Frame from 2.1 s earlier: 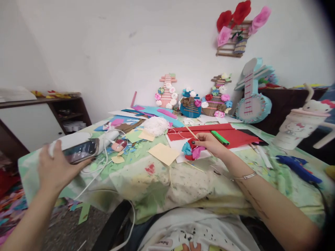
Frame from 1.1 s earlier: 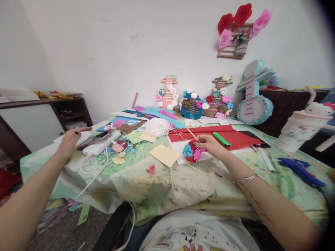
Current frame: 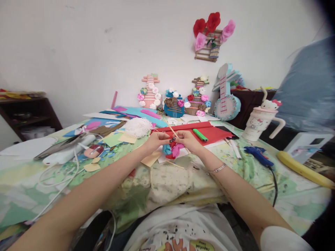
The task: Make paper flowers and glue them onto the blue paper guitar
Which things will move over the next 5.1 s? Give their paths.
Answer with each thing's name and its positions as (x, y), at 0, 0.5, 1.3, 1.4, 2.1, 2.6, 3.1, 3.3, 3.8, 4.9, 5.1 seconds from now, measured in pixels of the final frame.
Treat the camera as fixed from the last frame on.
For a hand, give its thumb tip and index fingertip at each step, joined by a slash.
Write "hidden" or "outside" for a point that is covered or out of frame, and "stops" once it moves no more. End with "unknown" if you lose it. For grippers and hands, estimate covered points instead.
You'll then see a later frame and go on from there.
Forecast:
long wooden stick: (175, 134) (171, 133) (170, 133) (169, 130) (168, 136) (166, 133) (166, 133) (166, 133) (168, 136) (176, 137) (177, 137)
left hand: (174, 142)/(171, 141) (173, 143)/(173, 141) (173, 142)/(172, 140) (172, 140)/(170, 138) (172, 141)/(172, 139) (169, 135)/(168, 138) (168, 136)/(167, 138) (168, 136)/(168, 138) (170, 138)/(169, 139) stops
right hand: (171, 139)/(174, 139) (173, 143)/(175, 141) (173, 139)/(173, 141) (174, 135)/(174, 140) (176, 139)/(169, 137) (176, 138)/(167, 134) (174, 137)/(168, 135) (173, 137)/(170, 135) (175, 137)/(173, 138) stops

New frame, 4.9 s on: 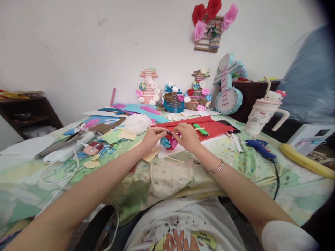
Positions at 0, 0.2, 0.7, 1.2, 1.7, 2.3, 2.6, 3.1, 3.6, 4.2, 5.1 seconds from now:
long wooden stick: (175, 132) (176, 132) (182, 131) (175, 129) (176, 128) (176, 125) (177, 125) (177, 124) (178, 123) (178, 126) (188, 139)
bunch of red, pink and blue paper petals: (169, 141) (169, 141) (167, 140) (163, 140) (164, 138) (162, 133) (162, 133) (164, 132) (163, 130) (163, 129) (176, 132)
left hand: (170, 133)/(170, 132) (170, 134)/(170, 132) (168, 134)/(168, 132) (163, 134)/(164, 132) (162, 135)/(164, 133) (161, 134)/(164, 132) (161, 133)/(164, 132) (161, 132)/(164, 132) (160, 134)/(163, 132) (159, 133)/(162, 132) (172, 130)/(174, 132)
right hand: (172, 132)/(174, 134) (172, 133)/(174, 135) (172, 133)/(173, 135) (167, 132)/(168, 133) (168, 131)/(167, 132) (169, 129)/(167, 129) (169, 131)/(167, 129) (168, 130)/(167, 129) (167, 129)/(166, 128) (166, 130)/(169, 130) (175, 129)/(173, 130)

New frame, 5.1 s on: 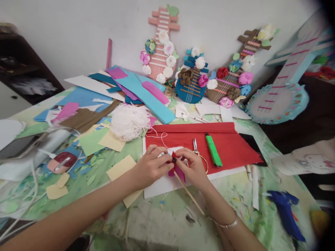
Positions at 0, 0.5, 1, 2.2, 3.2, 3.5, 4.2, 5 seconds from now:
long wooden stick: (188, 193) (190, 194) (183, 164) (179, 161) (179, 163) stops
bunch of red, pink and blue paper petals: (175, 167) (175, 163) (169, 154) (167, 154) stops
left hand: (170, 165)/(173, 168) (165, 163)/(171, 168) (160, 153)/(164, 156) (161, 153)/(162, 155) (161, 154)/(160, 157) (160, 154)/(160, 157) stops
right hand: (175, 159)/(173, 159) (174, 155)/(175, 157) (188, 165)/(185, 167) (185, 163)/(183, 163) (182, 164)/(181, 165) stops

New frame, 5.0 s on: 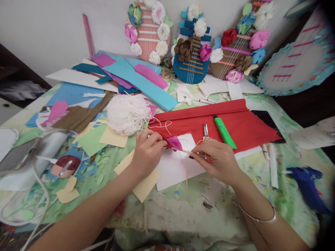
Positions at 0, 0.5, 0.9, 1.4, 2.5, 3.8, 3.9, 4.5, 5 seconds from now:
long wooden stick: (190, 153) (190, 153) (190, 153) (195, 150) (194, 149) (179, 130) stops
bunch of red, pink and blue paper petals: (173, 144) (172, 145) (172, 145) (174, 144) (168, 147) (178, 169) stops
left hand: (166, 143)/(167, 145) (165, 143)/(165, 148) (164, 143)/(165, 148) (170, 147)/(166, 145) (162, 138)/(159, 137) (177, 159)/(174, 157) (178, 158)/(173, 157) (178, 158)/(175, 156) (179, 159)/(175, 155)
right hand: (194, 154)/(194, 157) (194, 155)/(193, 156) (193, 154)/(192, 155) (198, 151)/(197, 152) (197, 151)/(197, 150) (180, 159)/(182, 155) stops

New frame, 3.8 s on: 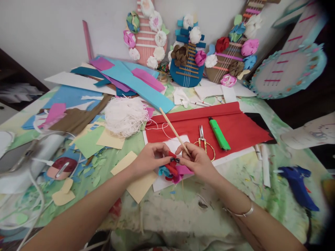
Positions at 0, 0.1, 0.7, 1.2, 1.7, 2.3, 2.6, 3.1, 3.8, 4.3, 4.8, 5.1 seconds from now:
long wooden stick: (175, 132) (174, 134) (174, 132) (174, 133) (184, 127) (180, 131) (181, 132) (178, 132) (180, 130) (176, 133) (170, 138) (168, 143)
bunch of red, pink and blue paper petals: (174, 169) (174, 170) (174, 169) (174, 170) (175, 168) (172, 172) (173, 172) (173, 174) (174, 165) (172, 162) (171, 161) (169, 159)
left hand: (173, 159)/(169, 158) (173, 159)/(169, 158) (174, 159)/(170, 157) (174, 159)/(171, 156) (175, 163)/(175, 155) (175, 160)/(175, 160) (175, 162)/(172, 159) (174, 164)/(171, 159) (173, 157)/(168, 156) (166, 153)/(167, 154) (170, 151)/(164, 151) (170, 149)/(163, 149)
right hand: (176, 159)/(177, 156) (176, 159)/(178, 156) (176, 157)/(179, 155) (177, 158)/(179, 157) (179, 155)/(182, 155) (175, 159)/(179, 159) (174, 160)/(178, 159) (173, 162)/(176, 161) (180, 155)/(182, 155) (178, 159)/(183, 155) (174, 164)/(175, 161) (174, 164)/(173, 163)

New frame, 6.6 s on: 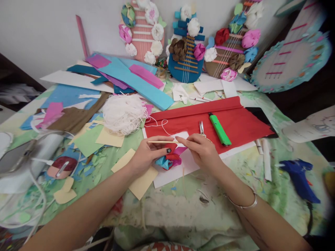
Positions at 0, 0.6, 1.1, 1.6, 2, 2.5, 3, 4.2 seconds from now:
long wooden stick: (171, 142) (171, 144) (170, 145) (174, 144) (176, 145) (184, 151) (183, 151) (191, 151)
bunch of red, pink and blue paper petals: (170, 158) (168, 160) (167, 158) (166, 155) (167, 154) (177, 159) (177, 159) (180, 154)
left hand: (172, 151)/(173, 140) (171, 149)/(170, 144) (169, 147)/(168, 144) (167, 146)/(164, 143) (167, 147)/(166, 144) (172, 156)/(175, 157) (171, 155)/(174, 152) (173, 154)/(178, 153)
right hand: (193, 143)/(176, 138) (190, 146)/(178, 142) (189, 147)/(179, 145) (192, 144)/(184, 143) (188, 145)/(184, 141) (183, 148)/(187, 146) (182, 150)/(186, 148) (182, 150)/(190, 153)

